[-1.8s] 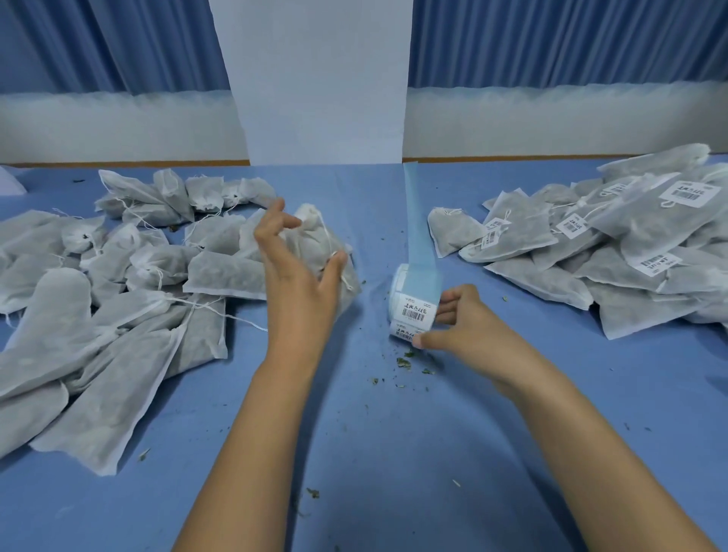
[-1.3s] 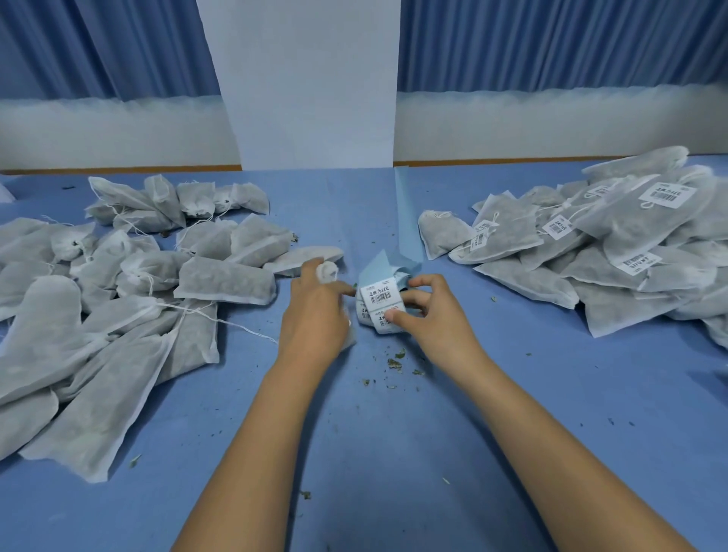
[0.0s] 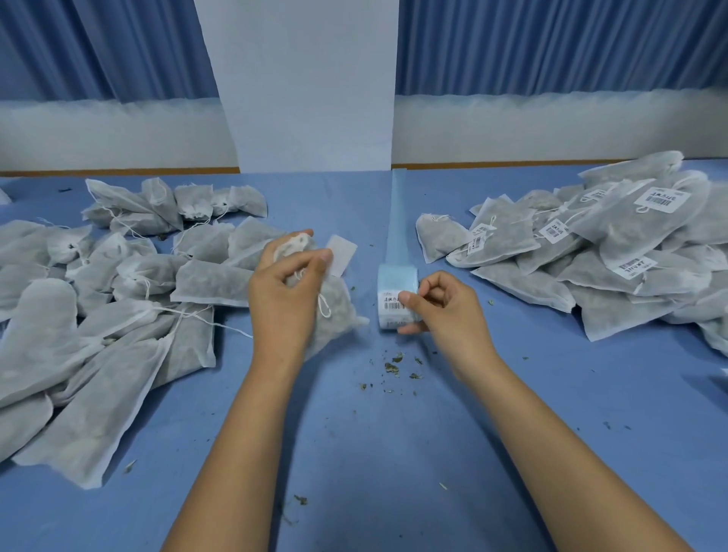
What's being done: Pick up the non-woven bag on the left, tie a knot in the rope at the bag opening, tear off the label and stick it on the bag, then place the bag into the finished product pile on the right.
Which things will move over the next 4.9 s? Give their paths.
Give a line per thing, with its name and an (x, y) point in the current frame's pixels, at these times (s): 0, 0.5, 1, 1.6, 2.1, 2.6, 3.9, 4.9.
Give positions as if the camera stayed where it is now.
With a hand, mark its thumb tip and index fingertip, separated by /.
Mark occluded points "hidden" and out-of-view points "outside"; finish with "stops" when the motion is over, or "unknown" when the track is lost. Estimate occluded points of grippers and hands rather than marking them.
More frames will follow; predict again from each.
white non-woven drawstring bag: (323, 296) (351, 294) (356, 291) (375, 293) (372, 292) (378, 304) (474, 207) (476, 191)
white non-woven drawstring bag: (218, 285) (218, 285) (218, 285) (218, 285) (218, 285) (218, 285) (214, 291) (356, 296)
white barcode label: (339, 255) (393, 287) (438, 268) (380, 303) (381, 294) (383, 299) (486, 183) hidden
left hand: (324, 254)/(333, 253) (380, 281)/(381, 272) (374, 278)/(380, 251) (395, 309)/(397, 245) (389, 290)/(390, 229) (373, 269)/(351, 218) (259, 321)/(261, 304) (380, 285)/(375, 275)
right hand: (401, 297)/(421, 301) (410, 267)/(399, 302) (452, 273)/(450, 273) (380, 298)/(395, 306) (390, 290)/(405, 277) (396, 286)/(405, 298) (499, 245)/(489, 244) (375, 311)/(372, 303)

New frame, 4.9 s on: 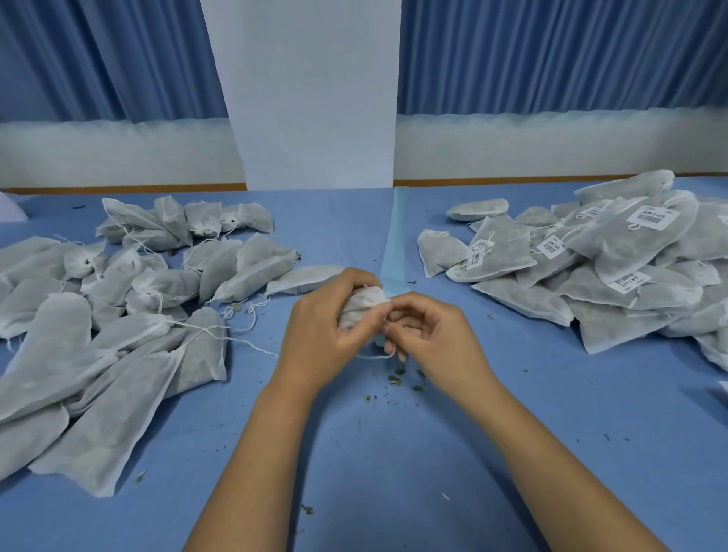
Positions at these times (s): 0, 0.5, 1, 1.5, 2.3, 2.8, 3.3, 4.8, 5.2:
white non-woven drawstring bag: (362, 310) (354, 352) (336, 340) (358, 358) (357, 362) (355, 363) (331, 376) (307, 298) (340, 316)
left hand: (385, 299)/(380, 290) (387, 311)/(389, 325) (365, 287)/(379, 277) (403, 327)/(405, 334) (391, 300)/(397, 309) (392, 302)/(398, 308) (385, 304)/(395, 302) (304, 284)/(316, 257) (345, 315)/(369, 320)
right hand: (379, 325)/(377, 316) (416, 296)/(407, 301) (389, 323)/(388, 329) (421, 289)/(415, 293) (389, 309)/(399, 312) (393, 309)/(398, 319) (430, 290)/(430, 296) (405, 339)/(429, 305) (387, 340)/(393, 319)

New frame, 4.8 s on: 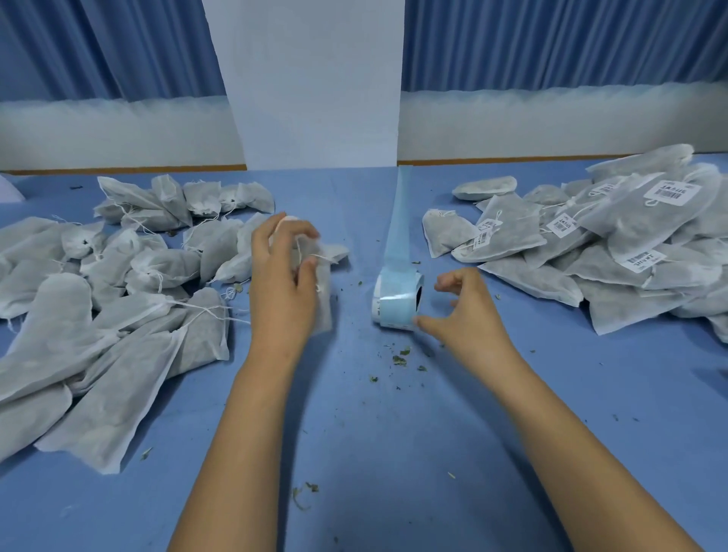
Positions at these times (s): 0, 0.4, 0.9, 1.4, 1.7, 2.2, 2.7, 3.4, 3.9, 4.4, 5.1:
white non-woven drawstring bag: (309, 277) (344, 296) (363, 277) (357, 291) (359, 290) (357, 291) (356, 291) (319, 288) (332, 288) (362, 291) (380, 310)
roll of barcode labels on blue backing: (397, 299) (394, 292) (400, 322) (396, 315) (395, 314) (393, 315) (392, 316) (402, 283) (399, 292) (412, 271) (412, 271)
white barcode label: hidden hidden (396, 301) (393, 302) (392, 299) (390, 300) (391, 301) (343, 254) (366, 261) (405, 277) (377, 290)
left hand: (306, 263)/(319, 235) (348, 295)/(372, 300) (387, 288)/(398, 279) (389, 294)/(388, 281) (393, 310)/(389, 280) (393, 309)/(390, 285) (388, 297)/(384, 295) (326, 252)/(333, 251) (349, 253)/(356, 259) (399, 271)/(398, 258) (406, 308)/(415, 248)
right hand: (410, 319)/(435, 285) (391, 321)/(398, 300) (393, 286)/(401, 315) (395, 315)/(389, 303) (397, 303)/(389, 304) (397, 298)/(394, 308) (394, 305)/(391, 304) (405, 300)/(409, 287) (408, 293)/(433, 263) (410, 274)/(411, 275) (392, 291)/(393, 289)

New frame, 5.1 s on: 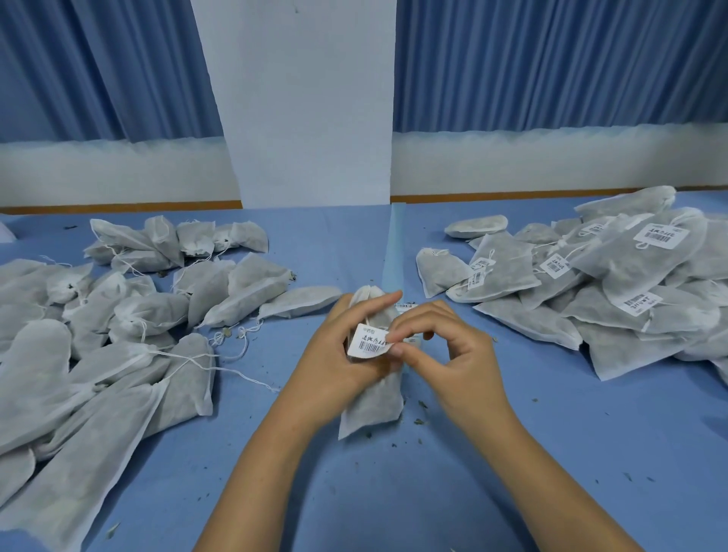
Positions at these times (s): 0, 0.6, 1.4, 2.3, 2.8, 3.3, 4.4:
white non-woven drawstring bag: (372, 366) (375, 371) (373, 362) (408, 314) (477, 230) stops
roll of barcode labels on blue backing: (406, 321) (406, 321) (406, 321) (406, 321) (398, 339) (401, 339) (399, 354)
white barcode label: (370, 341) (372, 340) (370, 342) (406, 294) hidden hidden hidden
left hand: (400, 357)/(408, 296) (410, 356)/(406, 289) (387, 349)/(399, 281) (354, 304)/(342, 262) (379, 334)/(371, 299) (379, 292)/(394, 281) (289, 308)/(303, 252)
right hand: (385, 342)/(385, 340) (389, 344)/(376, 341) (387, 338)/(380, 330) (417, 318)/(409, 304) (484, 314)/(483, 307) (386, 348)/(395, 329) (394, 353)/(411, 335)

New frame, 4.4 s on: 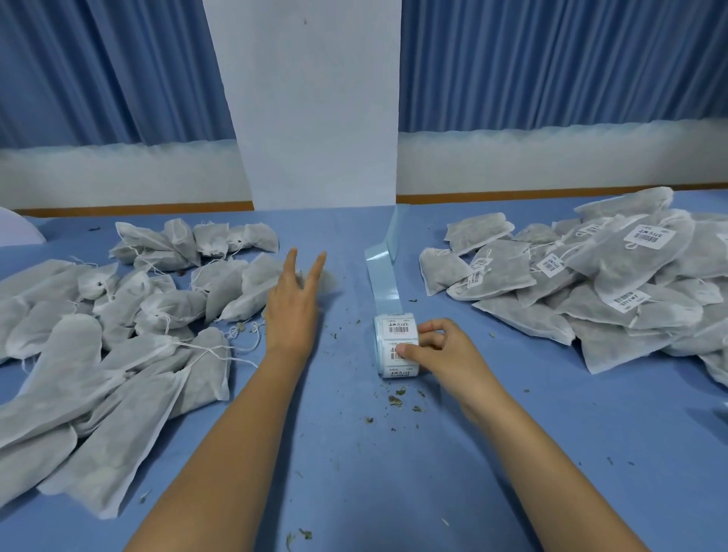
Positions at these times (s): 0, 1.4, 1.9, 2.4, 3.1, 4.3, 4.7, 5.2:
white non-woven drawstring bag: (307, 289) (284, 333) (305, 352) (316, 363) (328, 361) (333, 378) (324, 383) (318, 354)
roll of barcode labels on blue backing: (397, 346) (359, 360) stops
left hand: (298, 305)/(311, 253) (259, 312)/(243, 290) (351, 331)/(349, 339) (340, 318)/(352, 302) (363, 333)/(368, 337) (360, 329)/(369, 350) (369, 350)/(370, 344) (301, 321)/(294, 333)
right hand: (394, 346)/(411, 330) (349, 345)/(345, 369) (384, 318)/(376, 323) (368, 336)/(363, 344) (373, 326)/(368, 331) (374, 322)/(375, 330) (432, 300)/(422, 305) (336, 349)/(341, 357)

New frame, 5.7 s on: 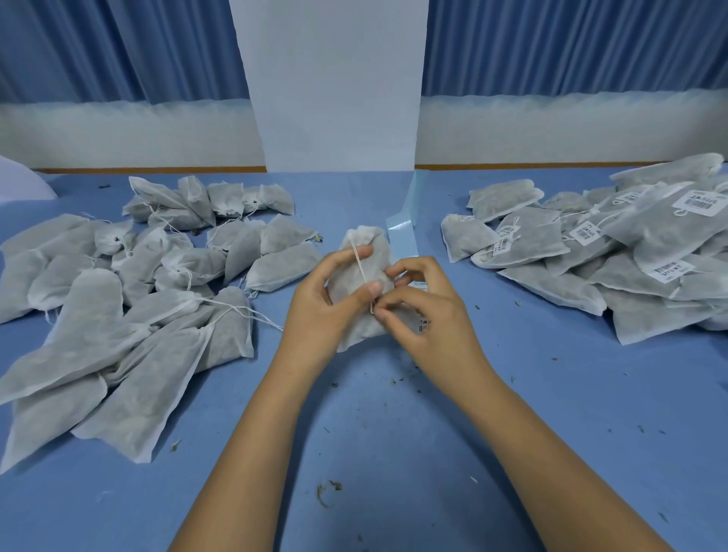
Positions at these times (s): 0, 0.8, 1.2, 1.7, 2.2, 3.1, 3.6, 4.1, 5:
white non-woven drawstring bag: (362, 287) (350, 285) (377, 292) (376, 294) (316, 277) (366, 279) (349, 276) (370, 277) (357, 233)
roll of barcode labels on blue backing: (416, 310) (420, 320) (419, 323) (416, 324) (419, 310) (418, 340) stops
white barcode label: hidden (412, 301) (401, 303) (410, 308) (323, 253) (424, 281) (419, 260) (379, 293) (355, 240)
left hand: (380, 283)/(376, 256) (359, 284)/(365, 269) (412, 318)/(403, 285) (402, 308)/(404, 292) (307, 257)/(324, 260) (396, 288)/(389, 265) (351, 281)/(358, 240) (395, 313)/(390, 248) (349, 221)/(324, 192)
right hand: (377, 310)/(378, 314) (427, 305)/(418, 297) (416, 296)/(421, 290) (407, 317)/(419, 294) (422, 275)/(443, 275) (412, 269)/(406, 297) (430, 263)/(434, 267) (379, 289)/(388, 295) (365, 231)/(372, 230)

